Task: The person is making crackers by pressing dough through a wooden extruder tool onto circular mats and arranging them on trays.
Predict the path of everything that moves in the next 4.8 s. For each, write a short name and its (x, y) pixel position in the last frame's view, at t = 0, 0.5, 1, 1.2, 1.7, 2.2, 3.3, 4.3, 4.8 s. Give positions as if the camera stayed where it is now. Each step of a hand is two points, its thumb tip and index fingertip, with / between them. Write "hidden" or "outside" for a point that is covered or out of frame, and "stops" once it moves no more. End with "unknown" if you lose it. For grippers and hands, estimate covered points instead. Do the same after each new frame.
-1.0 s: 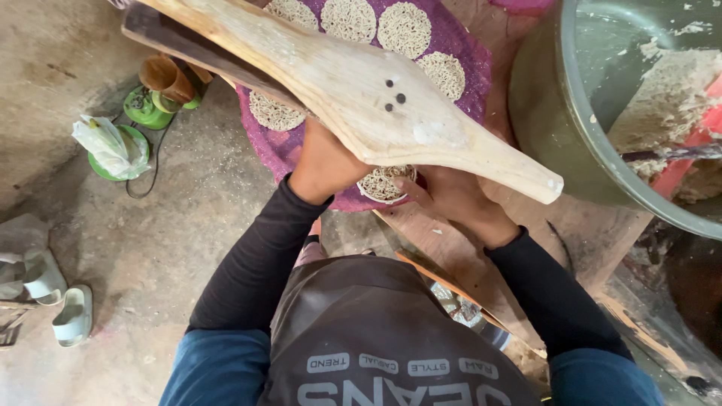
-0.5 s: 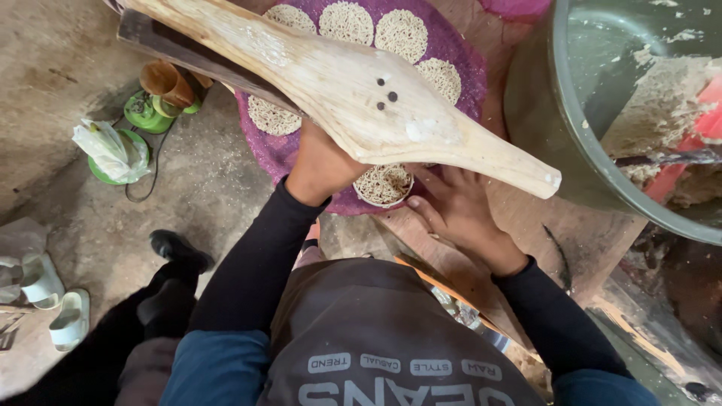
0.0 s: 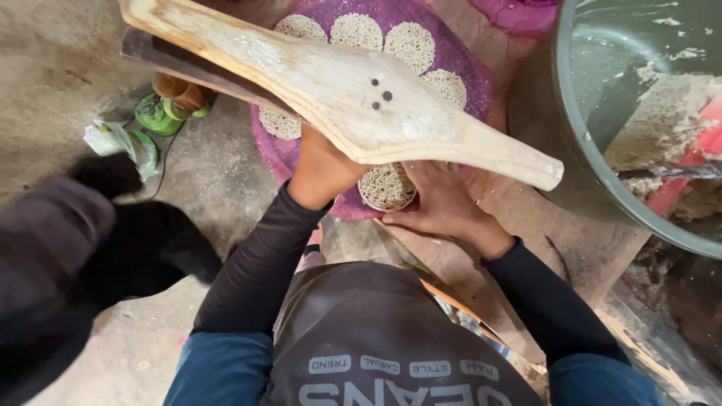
pale wooden press lever with plunger: (352, 96) (329, 92) (354, 76) (335, 49) (329, 44) (335, 47) (290, 29) (309, 56) (308, 66)
dark wooden extruder base with barrel: (237, 85) (208, 85) (220, 70) (190, 44) (201, 47) (207, 48) (155, 37) (164, 80) (174, 85)
white plastic ring mold: (387, 186) (392, 182) (358, 176) (344, 165) (318, 188) (320, 193) (329, 185) (332, 191) (337, 173)
left hand: (390, 148)/(370, 99) (378, 143)/(349, 91) (382, 123)/(355, 55) (375, 106)/(345, 47) (369, 97)/(336, 43) (370, 97)/(342, 48) (338, 78)/(316, 22) (296, 73)/(326, 51) (346, 107)/(329, 73)
right hand: (388, 220)/(400, 143) (392, 209)/(402, 135) (360, 193)/(367, 115) (347, 187)/(346, 124) (321, 213)/(321, 151) (337, 221)/(325, 160) (441, 16)/(444, 14) (349, 235)/(335, 218) (337, 220)/(331, 197)

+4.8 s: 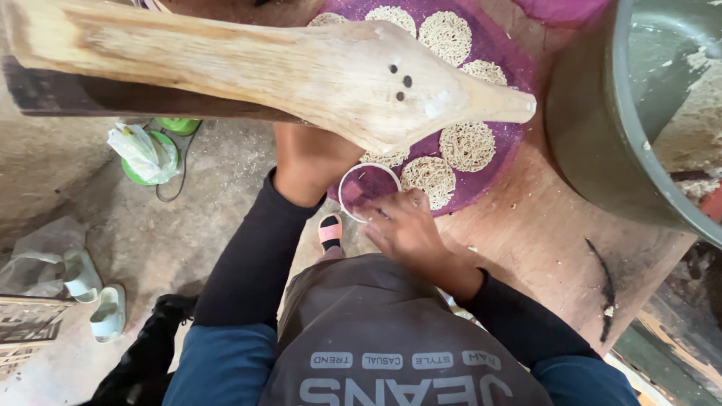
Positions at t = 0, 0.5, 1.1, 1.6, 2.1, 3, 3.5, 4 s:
pale wooden press lever with plunger: (338, 81) (373, 120) (649, 99) outside outside hidden hidden hidden
dark wooden extruder base with barrel: (209, 106) (234, 70) (426, 111) (448, 119) (610, 18) outside outside outside
long dark dough knife: (695, 175) (695, 175) (695, 175) (695, 175) (695, 175) (704, 216) outside outside
left hand: (376, 121)/(359, 88) (424, 136)/(425, 103) (400, 145)/(428, 120) (423, 192)/(465, 149) (660, 145)/(699, 63) outside outside outside
right hand: (365, 233)/(359, 209) (582, 73)/(575, 89) (619, 61)/outside (720, 193)/outside outside outside outside (686, 249)/(698, 255)

